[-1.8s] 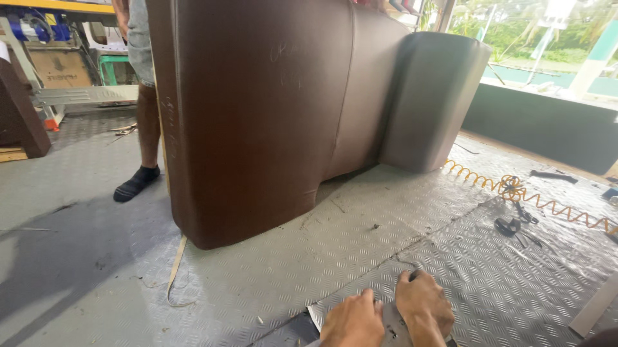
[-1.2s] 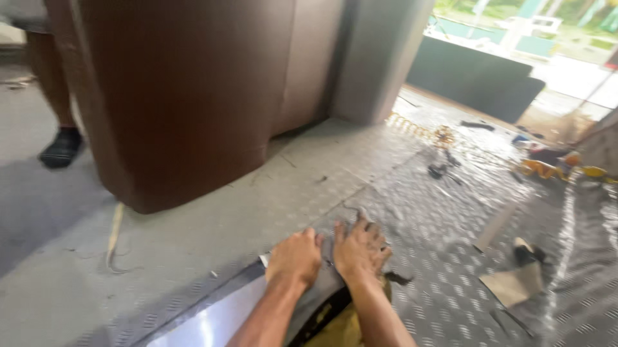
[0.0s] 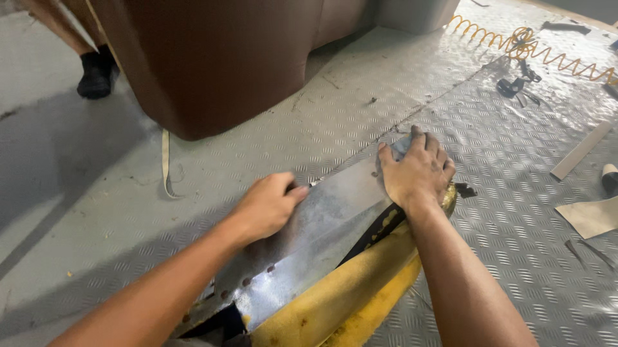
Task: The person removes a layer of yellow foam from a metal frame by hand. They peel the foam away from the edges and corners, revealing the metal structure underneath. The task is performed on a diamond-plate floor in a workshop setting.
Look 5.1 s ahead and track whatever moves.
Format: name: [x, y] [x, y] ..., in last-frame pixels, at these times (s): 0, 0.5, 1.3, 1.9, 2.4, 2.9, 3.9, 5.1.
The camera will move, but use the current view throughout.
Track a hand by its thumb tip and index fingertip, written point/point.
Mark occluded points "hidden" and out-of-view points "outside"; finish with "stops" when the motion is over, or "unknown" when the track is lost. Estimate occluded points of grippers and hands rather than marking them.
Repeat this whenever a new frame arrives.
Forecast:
long galvanized metal frame: [285, 275] [281, 276] [279, 280] [281, 284] [296, 254] [347, 227] [358, 191] [354, 204]
left hand: [307, 187]/[297, 194] [314, 183]/[305, 187] [225, 242]/[216, 262] [324, 185]/[313, 193] [248, 210]/[235, 215] [346, 185]/[328, 174] [341, 158]/[326, 174] [341, 160]/[330, 173]
right hand: [385, 146]/[423, 127] [388, 147]/[422, 127] [389, 152]/[423, 132] [391, 150]/[426, 130] [393, 148]/[428, 128] [388, 151]/[421, 132] [379, 153]/[410, 133] [376, 150]/[407, 129]

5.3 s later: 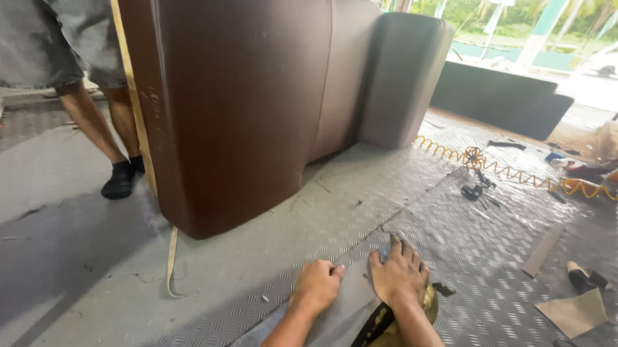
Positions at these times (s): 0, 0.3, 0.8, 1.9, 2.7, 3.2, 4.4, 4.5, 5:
long galvanized metal frame: [343, 323] [331, 327] outside outside [309, 346] outside [307, 333] [312, 337] [320, 329]
left hand: [345, 269]/[336, 275] [330, 286]/[322, 290] [271, 322]/[268, 329] [361, 259]/[343, 264] [301, 295]/[282, 314] [313, 280]/[307, 295] [307, 283]/[310, 299] [306, 284]/[308, 298] [306, 281]/[304, 294]

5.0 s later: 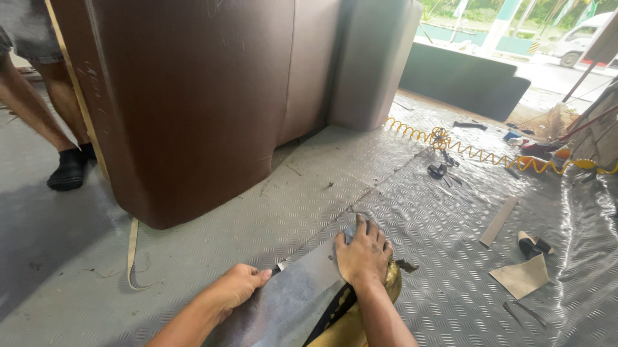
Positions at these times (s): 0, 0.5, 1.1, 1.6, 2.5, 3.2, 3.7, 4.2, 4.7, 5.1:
long galvanized metal frame: [285, 318] [275, 324] [270, 331] outside outside outside outside outside outside outside
yellow foam layer with grey cover: [346, 331] [346, 331] [346, 331] [346, 331] [346, 331] [346, 331] [346, 331] outside outside outside
left hand: [270, 270]/[269, 284] [254, 251]/[253, 268] [260, 286]/[252, 298] [253, 281]/[251, 294] [250, 278]/[248, 294] [197, 334]/outside outside outside outside outside

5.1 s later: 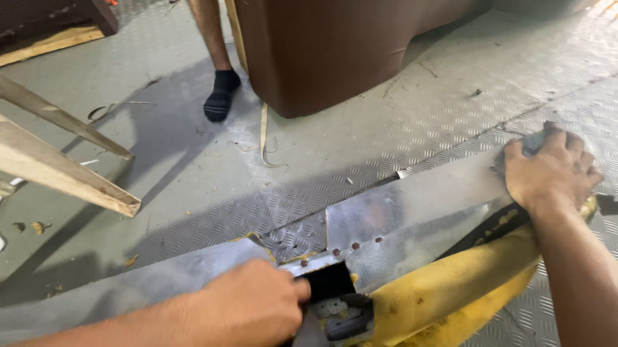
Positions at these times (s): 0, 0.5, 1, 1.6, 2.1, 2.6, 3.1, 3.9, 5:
long galvanized metal frame: [323, 260] [335, 261] [337, 263] [321, 270] [315, 271] [313, 266] [321, 253] [386, 235] [413, 207]
yellow foam layer with grey cover: [425, 304] [441, 299] [442, 298] [460, 306] [461, 312] [454, 310] [493, 274] [493, 274] [516, 238]
left hand: [277, 330]/[271, 322] [260, 311]/[269, 310] [289, 301]/[294, 298] [396, 337]/[381, 323] [422, 334]/[399, 322] [414, 346]/[383, 337] [477, 268]/[447, 250] [483, 252]/[495, 213] [395, 254]/[398, 234]
right hand: [514, 144]/[558, 126] [516, 145]/[560, 126] [517, 144]/[560, 124] [522, 144]/[564, 125] [518, 143]/[561, 124] [515, 138]/[561, 121] [518, 138]/[559, 119] [604, 164]/[604, 165] [503, 186]/[485, 196]

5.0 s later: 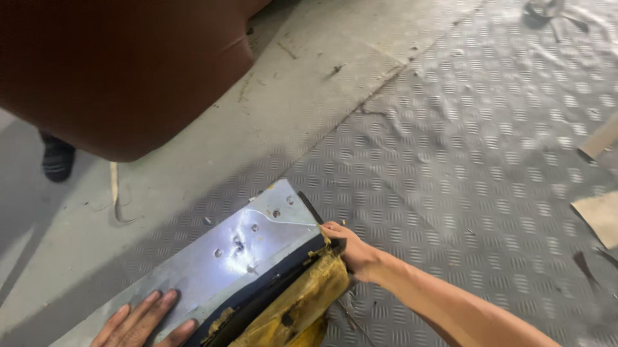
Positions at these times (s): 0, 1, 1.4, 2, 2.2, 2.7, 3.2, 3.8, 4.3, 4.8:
long galvanized metal frame: [198, 284] [241, 245] [237, 231] [236, 225] [240, 225] [239, 221] [243, 232] [242, 235] [240, 238] [234, 233]
yellow foam layer with grey cover: [295, 310] [291, 297] [275, 282] [276, 274] [273, 276] [271, 274] [287, 272] [277, 284] [284, 288] [263, 294]
left hand: outside/[187, 319] [259, 286]/[262, 215] [258, 264]/[259, 197] [255, 258]/[258, 192] [255, 256]/[258, 192] [253, 251]/[256, 187] [262, 261]/[263, 192] [264, 262]/[264, 195] [264, 262]/[262, 196] [254, 264]/[253, 195]
right hand: [317, 225]/[309, 234] [322, 230]/[299, 240] [317, 236]/[318, 228] [329, 239]/[314, 234] [333, 252]/[325, 249] [328, 256]/[341, 248] [323, 232]/[312, 214] [334, 254]/[337, 249] [335, 261]/[329, 231] [342, 286]/[329, 268]

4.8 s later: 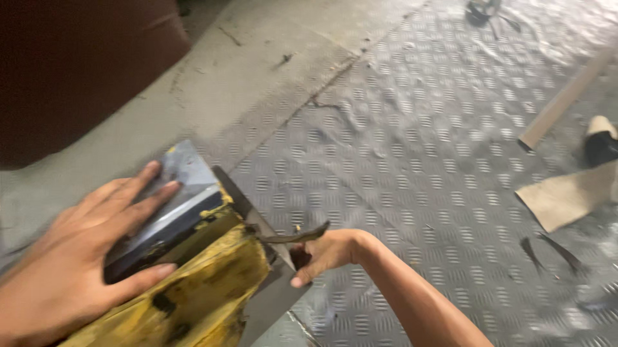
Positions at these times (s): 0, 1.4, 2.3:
long galvanized metal frame: [145, 231] [149, 217] [161, 239]
yellow foam layer with grey cover: [198, 304] [201, 295] [232, 308]
left hand: [174, 270]/[174, 183] [176, 258]/[176, 171] [192, 274]/[188, 185]
right hand: [295, 286]/[283, 267] [291, 272]/[308, 268] [317, 230]/[303, 235]

